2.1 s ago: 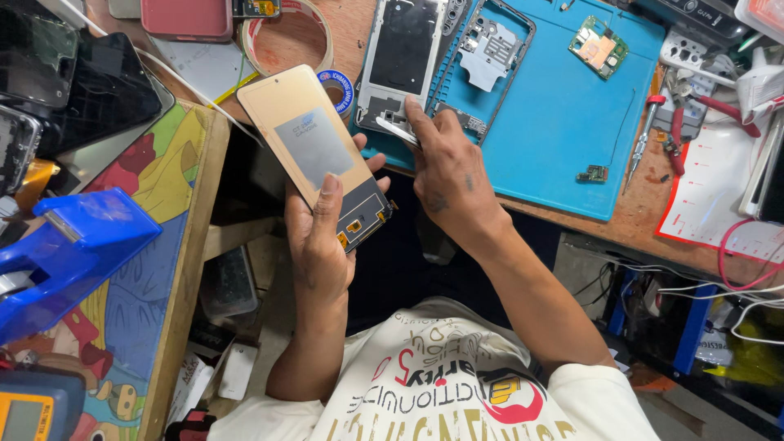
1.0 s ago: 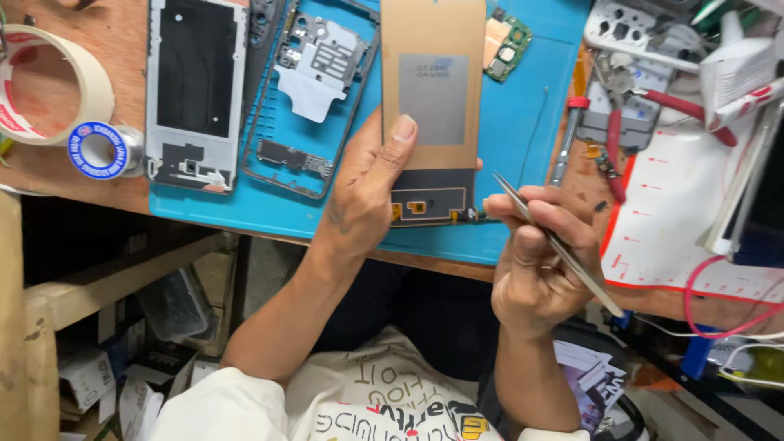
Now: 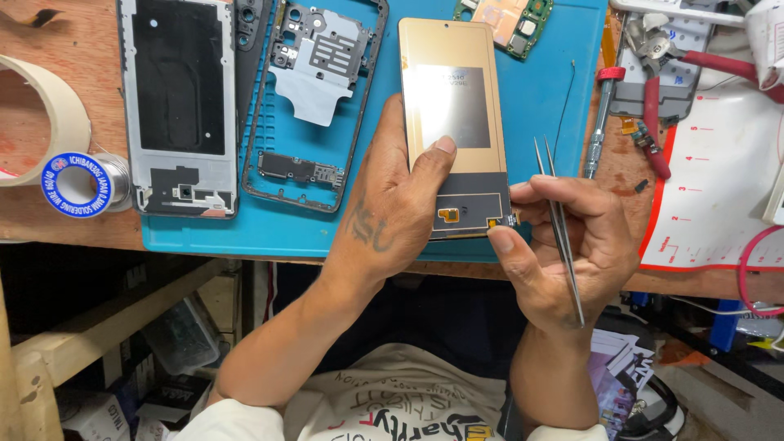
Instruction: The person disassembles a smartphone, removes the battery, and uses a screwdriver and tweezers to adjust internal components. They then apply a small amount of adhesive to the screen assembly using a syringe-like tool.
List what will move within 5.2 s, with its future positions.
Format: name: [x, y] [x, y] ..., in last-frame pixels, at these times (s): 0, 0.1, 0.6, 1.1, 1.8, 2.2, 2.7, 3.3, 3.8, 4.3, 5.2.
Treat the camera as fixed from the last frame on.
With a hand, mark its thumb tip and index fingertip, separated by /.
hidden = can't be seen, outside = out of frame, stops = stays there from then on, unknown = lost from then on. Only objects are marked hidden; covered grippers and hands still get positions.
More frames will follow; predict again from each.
gold-backed phone screen assembly: [453, 123] [455, 119] [450, 120] [441, 117] [435, 116] stops
metal tweezers: [561, 233] [565, 228] [554, 222] [512, 233] [521, 250] [597, 296] [641, 279] [542, 231] [533, 218] [553, 226] [537, 218]
left hand: [449, 135]/[444, 101] [452, 141]/[442, 104] [450, 235]/[411, 123] [423, 234]/[412, 161] [417, 223]/[406, 163] [487, 306]/[475, 263] [425, 249]/[397, 263] [422, 223]/[421, 181] [425, 221]/[422, 187] [423, 229]/[425, 212] [426, 226]/[428, 211]
right hand: [500, 228]/[547, 191] [501, 224]/[549, 188] [488, 214]/[533, 179] [462, 224]/[493, 191] [490, 213]/[507, 190] [518, 298]/[517, 273] [574, 268]/[587, 247] [466, 212]/[496, 202] [461, 204]/[488, 194] [465, 206]/[498, 199] [456, 202]/[483, 195]

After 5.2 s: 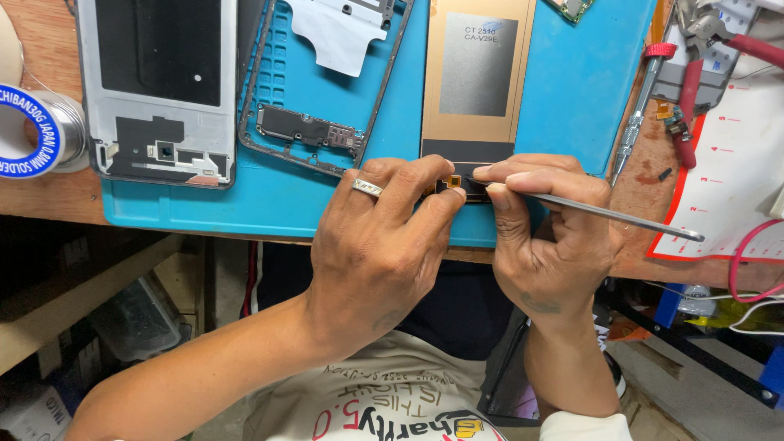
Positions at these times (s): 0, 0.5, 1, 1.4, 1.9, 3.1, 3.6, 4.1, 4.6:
metal tweezers: [586, 208] [587, 207] [592, 203] [593, 203] [583, 224] [586, 217] stops

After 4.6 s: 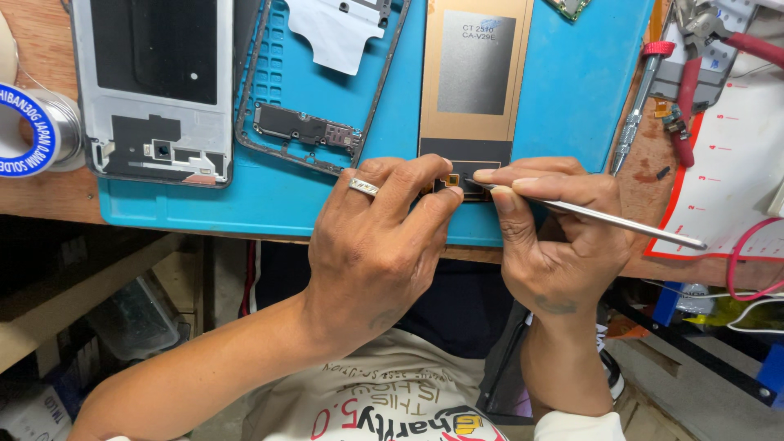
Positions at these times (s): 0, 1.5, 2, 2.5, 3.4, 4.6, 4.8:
metal tweezers: [586, 212] [587, 211] [628, 231] [606, 233] [589, 210] stops
left hand: [450, 206]/[453, 191] [448, 206]/[451, 189] [427, 208]/[433, 195] [413, 223]/[431, 203] [443, 209]/[452, 187] stops
right hand: [494, 184]/[530, 178] [494, 183]/[531, 177] [555, 197]/[599, 195] [522, 197]/[551, 195] [484, 185]/[510, 180] [483, 183]/[504, 185] [488, 186]/[509, 187]

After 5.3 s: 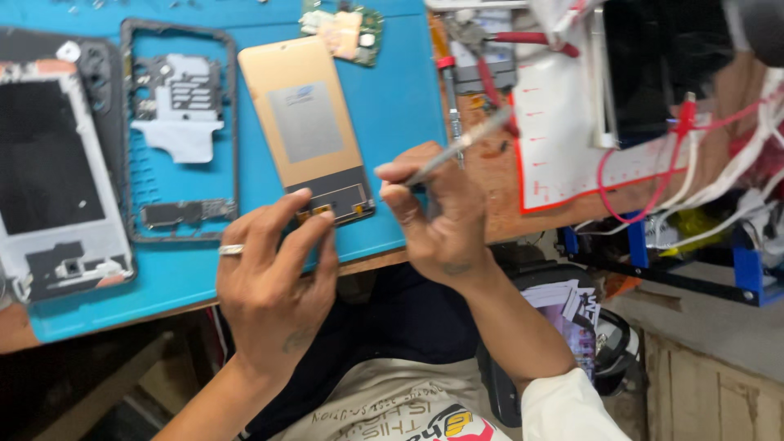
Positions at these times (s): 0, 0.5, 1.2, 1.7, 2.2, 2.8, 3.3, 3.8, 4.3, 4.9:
metal tweezers: [457, 147] [414, 276] [392, 234] [412, 117] [393, 133] stops
left hand: [326, 235]/[322, 217] [383, 297]/[364, 259] [426, 274]/[421, 253] [319, 221]/[314, 217] [309, 222]/[303, 214] [306, 227]/[300, 219] [286, 234]/[281, 228] [295, 228]/[291, 224] [304, 224]/[300, 219] [300, 224]/[299, 219]
right hand: [375, 189]/[382, 167] [408, 292]/[422, 263] [416, 289]/[437, 269] [400, 182]/[418, 146] [453, 231]/[474, 206] [413, 231]/[427, 219] [394, 191]/[405, 189] [401, 205]/[412, 203] [402, 203]/[411, 193] [395, 189]/[403, 177]

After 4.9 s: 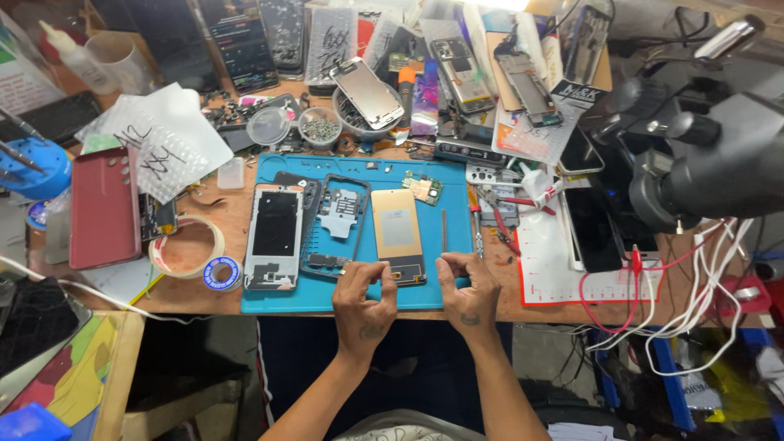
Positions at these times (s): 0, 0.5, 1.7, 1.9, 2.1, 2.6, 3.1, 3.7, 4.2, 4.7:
left hand: [386, 271]/[386, 267] [385, 267]/[384, 264] [363, 275]/[358, 272] [364, 278]/[360, 275] [368, 284]/[362, 280] [348, 327]/[346, 329] [348, 343]/[342, 343] [417, 263]/[412, 260] [411, 254]/[409, 250] [417, 249]/[416, 248]
right hand: [440, 262]/[445, 256] [453, 239]/[461, 230] [427, 251]/[432, 248] [430, 255]/[434, 252] [434, 254]/[437, 251] [435, 255]/[434, 250] [440, 266]/[444, 261] [464, 254]/[468, 250] [456, 248]/[460, 243] [461, 245]/[467, 239]

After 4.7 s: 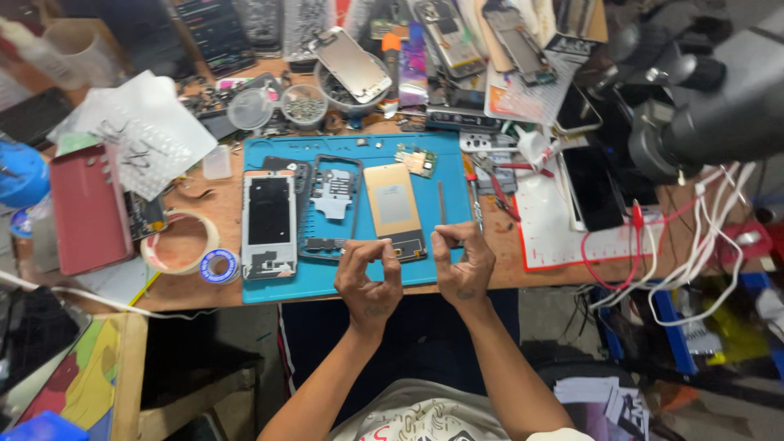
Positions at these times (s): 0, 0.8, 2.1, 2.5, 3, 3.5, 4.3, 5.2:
left hand: [387, 245]/[386, 245] [390, 249]/[385, 249] [423, 254]/[413, 253] [408, 254]/[398, 256] [391, 250]/[386, 252] [388, 239]/[382, 247] [392, 237]/[387, 243] [398, 252]/[397, 249]
right hand: [435, 235]/[440, 229] [630, 274]/[638, 270] [727, 228]/[746, 212] [703, 206]/[698, 209] [681, 207]/[686, 216] outside [770, 200]/[767, 198] [588, 276]/[578, 265]

